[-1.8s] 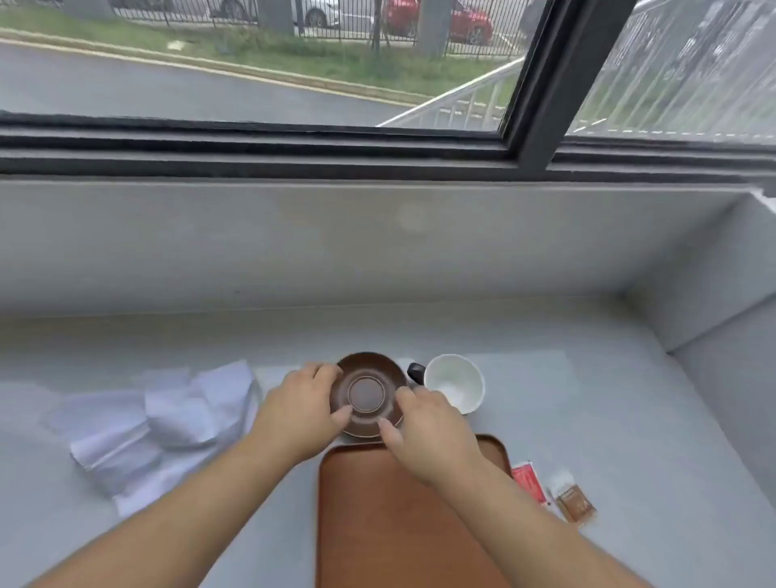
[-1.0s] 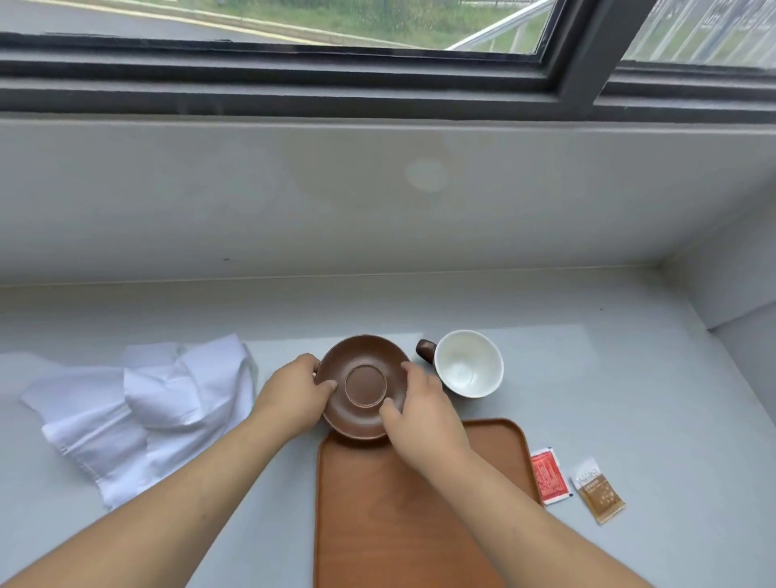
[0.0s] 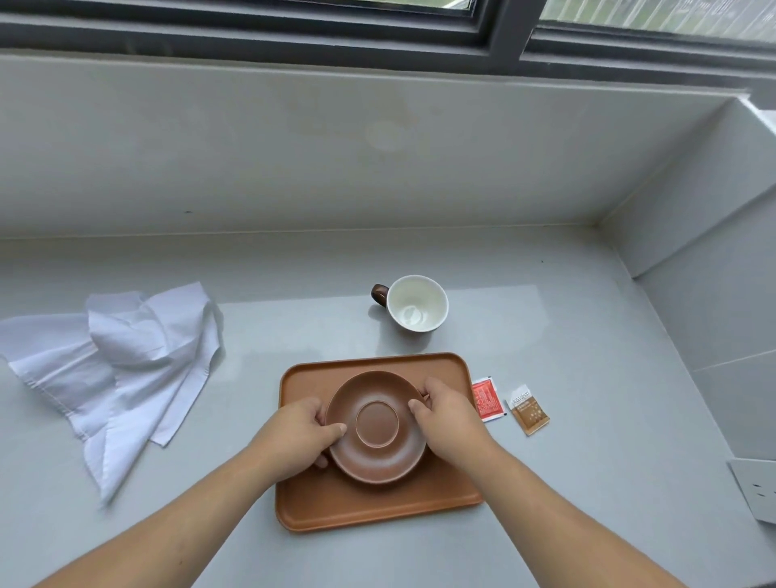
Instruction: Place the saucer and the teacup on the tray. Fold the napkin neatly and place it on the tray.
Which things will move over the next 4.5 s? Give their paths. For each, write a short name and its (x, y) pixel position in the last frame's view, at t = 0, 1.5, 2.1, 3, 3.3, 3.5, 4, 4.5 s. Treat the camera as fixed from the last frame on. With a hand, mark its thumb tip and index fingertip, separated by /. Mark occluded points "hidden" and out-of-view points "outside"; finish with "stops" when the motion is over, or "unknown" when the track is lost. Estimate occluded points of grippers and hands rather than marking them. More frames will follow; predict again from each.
brown teacup with white interior: (417, 304) (417, 304) (411, 310) (382, 420) (380, 422) (381, 422) (377, 428) (377, 428)
left hand: (342, 426)/(319, 433) (352, 368)/(327, 371) (374, 307)/(379, 294) (338, 427)/(325, 434) (337, 431)/(325, 440) (336, 432)/(324, 441) (285, 431)/(281, 408) (125, 455)/(111, 431)
right hand: (414, 400)/(423, 406) (434, 345)/(441, 345) (435, 319)/(432, 317) (411, 417)/(402, 399) (411, 418)/(401, 396) (411, 419)/(403, 397) (353, 377)/(360, 349) (142, 445)/(161, 428)

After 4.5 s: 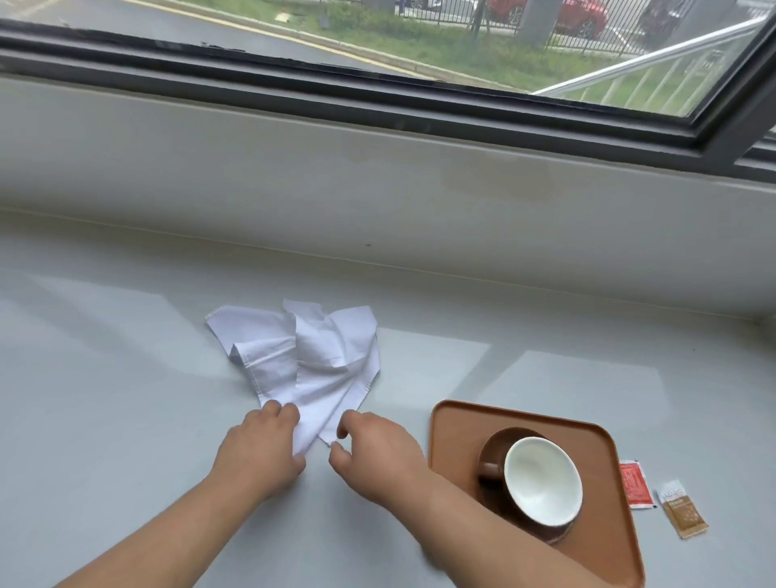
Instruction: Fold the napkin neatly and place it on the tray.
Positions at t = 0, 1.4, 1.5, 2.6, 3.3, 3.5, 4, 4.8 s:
white cloth napkin: (306, 367) (303, 365) (303, 365) (276, 323) (240, 222) (223, 318) (242, 514) (267, 455)
left hand: (303, 445)/(292, 420) (256, 314)/(240, 326) (245, 298)/(234, 310) (118, 228)/(104, 234) outside outside outside (142, 401)/(119, 413)
right hand: (335, 441)/(344, 430) (343, 277)/(358, 311) (370, 272)/(384, 307) (389, 223)/(378, 236) (396, 191)/(409, 218) (384, 377)/(384, 392) outside (385, 426)/(397, 439)

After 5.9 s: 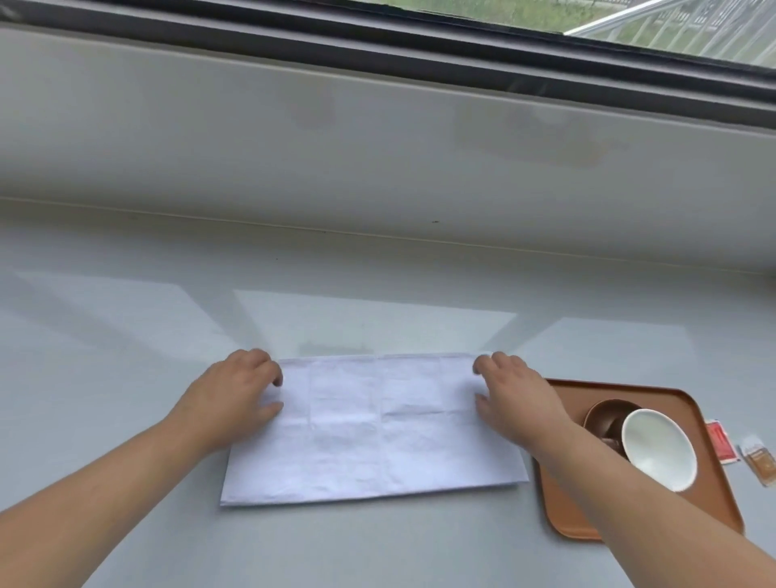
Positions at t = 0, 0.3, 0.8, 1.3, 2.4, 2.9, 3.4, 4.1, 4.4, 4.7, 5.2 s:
white cloth napkin: (378, 428) (374, 428) (368, 459) (367, 419) (321, 422) (276, 430) (303, 471) (324, 458) (327, 426) (331, 415) (328, 415)
left hand: (278, 405)/(275, 383) (279, 521)/(290, 432) (218, 502)/(217, 500) (238, 391)/(213, 407) (180, 419)/(166, 426) (196, 560)/(204, 559) (232, 525)/(229, 566) (314, 470)/(316, 461) (304, 388)/(302, 408) (307, 375)/(296, 385) (313, 459)/(301, 429)
right hand: (487, 394)/(483, 375) (474, 496)/(470, 443) (502, 515)/(506, 517) (507, 400)/(509, 409) (385, 459)/(366, 445) (311, 533)/(286, 485) (325, 572)/(297, 564) (343, 467)/(329, 444) (346, 385)/(344, 393) (354, 358)/(362, 374) (358, 400)/(369, 401)

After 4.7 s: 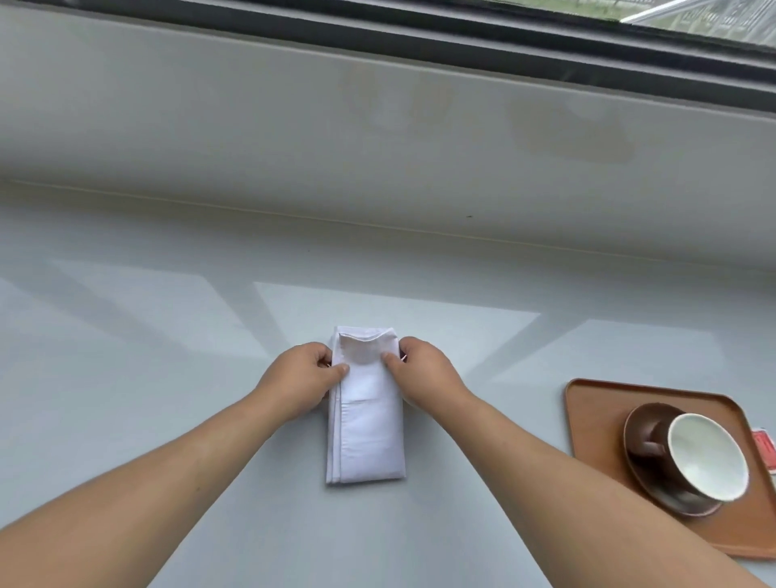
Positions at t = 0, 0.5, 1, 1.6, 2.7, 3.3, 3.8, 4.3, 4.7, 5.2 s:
white cloth napkin: (366, 407) (364, 406) (360, 411) (347, 439) (349, 416) (364, 414) (417, 395) (527, 418) (561, 470) (565, 481)
left hand: (342, 367)/(330, 376) (351, 451)/(338, 420) (337, 477)/(338, 476) (342, 527)/(336, 488) (326, 397)/(319, 384) (329, 411)/(338, 395) (417, 396)/(424, 382) (530, 434)/(531, 430) (579, 491)/(558, 500) (585, 499)/(558, 506)
right hand: (390, 351)/(397, 367) (395, 393)/(406, 395) (401, 485)/(410, 480) (377, 485)/(381, 486) (362, 383)/(382, 382) (381, 391)/(387, 384) (432, 364)/(437, 354) (580, 406)/(586, 402) (622, 443)/(642, 452) (618, 440)/(629, 444)

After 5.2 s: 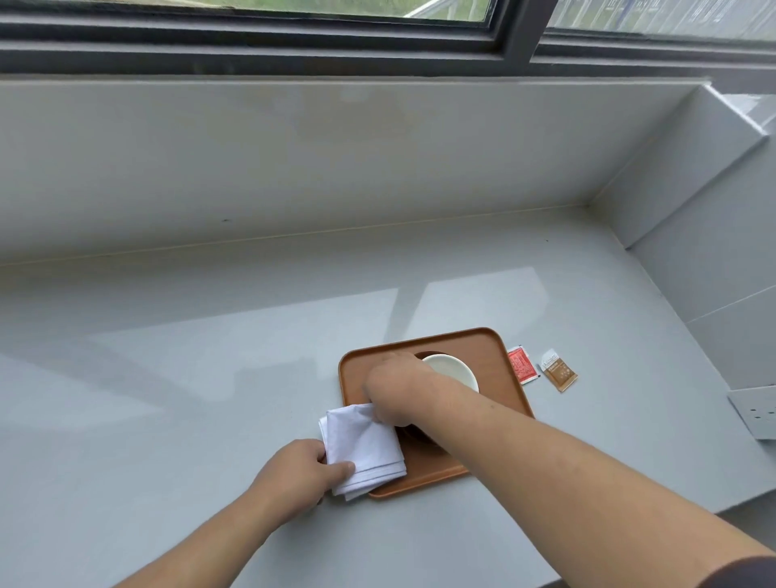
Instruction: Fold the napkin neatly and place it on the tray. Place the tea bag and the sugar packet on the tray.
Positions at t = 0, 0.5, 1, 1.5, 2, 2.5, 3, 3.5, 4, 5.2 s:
white cloth napkin: (364, 450) (381, 447) (387, 451) (390, 452) (384, 445) stops
red tea bag packet: (521, 365) (521, 365) (521, 365) (521, 365) (521, 365) (521, 365) (527, 366) (525, 364) (527, 365) (461, 330)
brown and white sugar packet: (558, 371) (558, 371) (558, 371) (558, 371) (558, 371) (558, 371) (560, 370) (551, 371) (558, 369) (492, 340)
left hand: (345, 467)/(328, 481) (367, 460)/(336, 476) (379, 460)/(340, 473) (379, 463)/(340, 465) (354, 407)/(330, 413) (495, 355)/(481, 337) (552, 367)/(524, 343) (538, 379)/(519, 343) (542, 378)/(522, 345) (465, 321)/(467, 322)
right hand: (378, 400)/(385, 401) (394, 397)/(401, 400) (351, 413)/(371, 392) (364, 413)/(383, 400) (379, 359)/(390, 357) (579, 363)/(581, 351) (571, 367)/(577, 356) (566, 371)/(573, 368) (573, 369)/(580, 369) (502, 341)/(511, 340)

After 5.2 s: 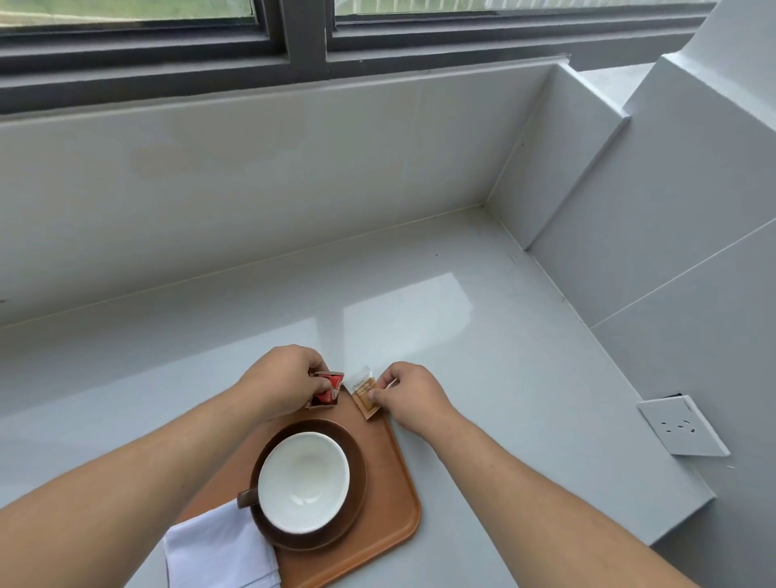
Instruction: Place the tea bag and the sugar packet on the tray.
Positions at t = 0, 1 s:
red tea bag packet: (326, 388) (336, 405)
left hand: (325, 379)/(325, 381) (336, 399)/(309, 391)

